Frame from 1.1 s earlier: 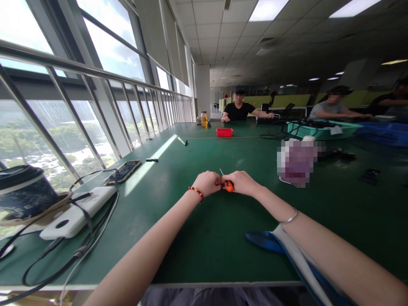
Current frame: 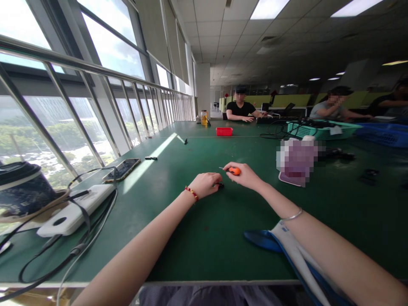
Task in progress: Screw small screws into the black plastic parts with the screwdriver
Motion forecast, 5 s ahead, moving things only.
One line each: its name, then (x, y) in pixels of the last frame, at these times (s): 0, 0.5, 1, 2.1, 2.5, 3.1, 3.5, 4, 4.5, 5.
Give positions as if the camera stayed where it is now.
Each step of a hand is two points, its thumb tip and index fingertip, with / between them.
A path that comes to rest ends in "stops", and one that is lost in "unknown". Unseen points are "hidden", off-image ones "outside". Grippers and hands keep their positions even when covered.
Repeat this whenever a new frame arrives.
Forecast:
orange and black screwdriver: (232, 170) (244, 164) (241, 164) (235, 160) (228, 160) (232, 162) stops
right hand: (228, 176)/(225, 172) (240, 156)/(245, 161) (236, 158)/(243, 163) (233, 148)/(233, 151) (225, 152)/(225, 150) (228, 151)/(232, 155) (228, 151)/(232, 155) (228, 151)/(231, 155) (227, 155)/(231, 154) (225, 151)/(232, 158)

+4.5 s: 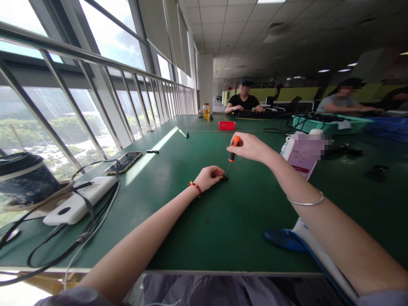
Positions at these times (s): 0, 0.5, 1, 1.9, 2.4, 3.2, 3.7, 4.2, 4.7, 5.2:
orange and black screwdriver: (232, 155) (234, 156) (233, 154) (233, 160) (233, 162) (237, 167) stops
small black plastic part: (224, 178) (225, 177) (225, 177) (223, 179) (223, 179) (221, 178) (160, 165) stops
left hand: (222, 178)/(225, 175) (222, 177)/(224, 175) (222, 177)/(224, 175) (223, 169)/(224, 166) (224, 173)/(223, 173) (220, 179)/(220, 179) (162, 167)/(160, 166) (158, 165)/(154, 165) stops
right hand: (229, 148)/(234, 147) (228, 144)/(234, 151) (231, 148)/(233, 149) (229, 170)/(227, 168) (231, 173)/(229, 173) (237, 169)/(229, 168) stops

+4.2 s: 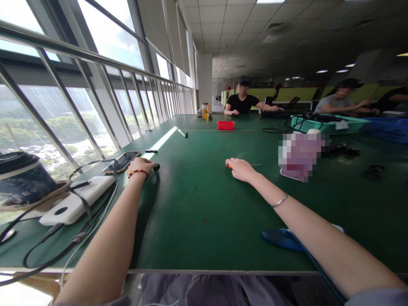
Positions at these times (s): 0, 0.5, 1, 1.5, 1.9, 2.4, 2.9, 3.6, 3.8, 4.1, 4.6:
orange and black screwdriver: (235, 166) (235, 166) (235, 166) (236, 148) (235, 150) (233, 154) stops
small black plastic part: (156, 167) (156, 168) (157, 168) (197, 171) (222, 179) stops
left hand: (156, 165)/(152, 165) (158, 165)/(155, 166) (157, 164)/(154, 166) (198, 171)/(198, 171) (222, 181)/(226, 176) (221, 182)/(222, 180) stops
right hand: (234, 169)/(227, 168) (235, 169)/(227, 168) (235, 169)/(227, 168) (230, 150)/(231, 147) (230, 138)/(236, 139) (229, 142)/(235, 143) (228, 143)/(234, 144) (231, 142)/(236, 143) stops

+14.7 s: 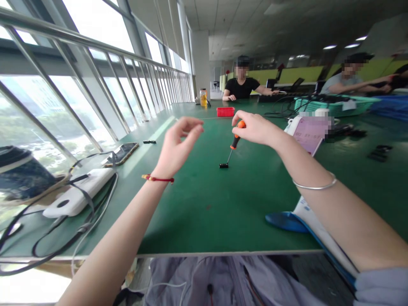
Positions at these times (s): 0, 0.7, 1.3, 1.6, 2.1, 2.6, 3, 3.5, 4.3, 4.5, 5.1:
orange and black screwdriver: (235, 142) (234, 143) (236, 143) (234, 142) (234, 142) (233, 142) (230, 142) stops
left hand: (200, 131)/(202, 129) (221, 169)/(220, 167) stops
right hand: (233, 132)/(233, 128) (230, 130)/(232, 134) (229, 127)/(235, 135) (230, 124)/(234, 133) (231, 131)/(231, 129) (229, 131)/(232, 131) (226, 129)/(230, 133) (225, 131)/(228, 134) (221, 133)/(225, 131) (223, 135)/(224, 126) (222, 134)/(224, 130)

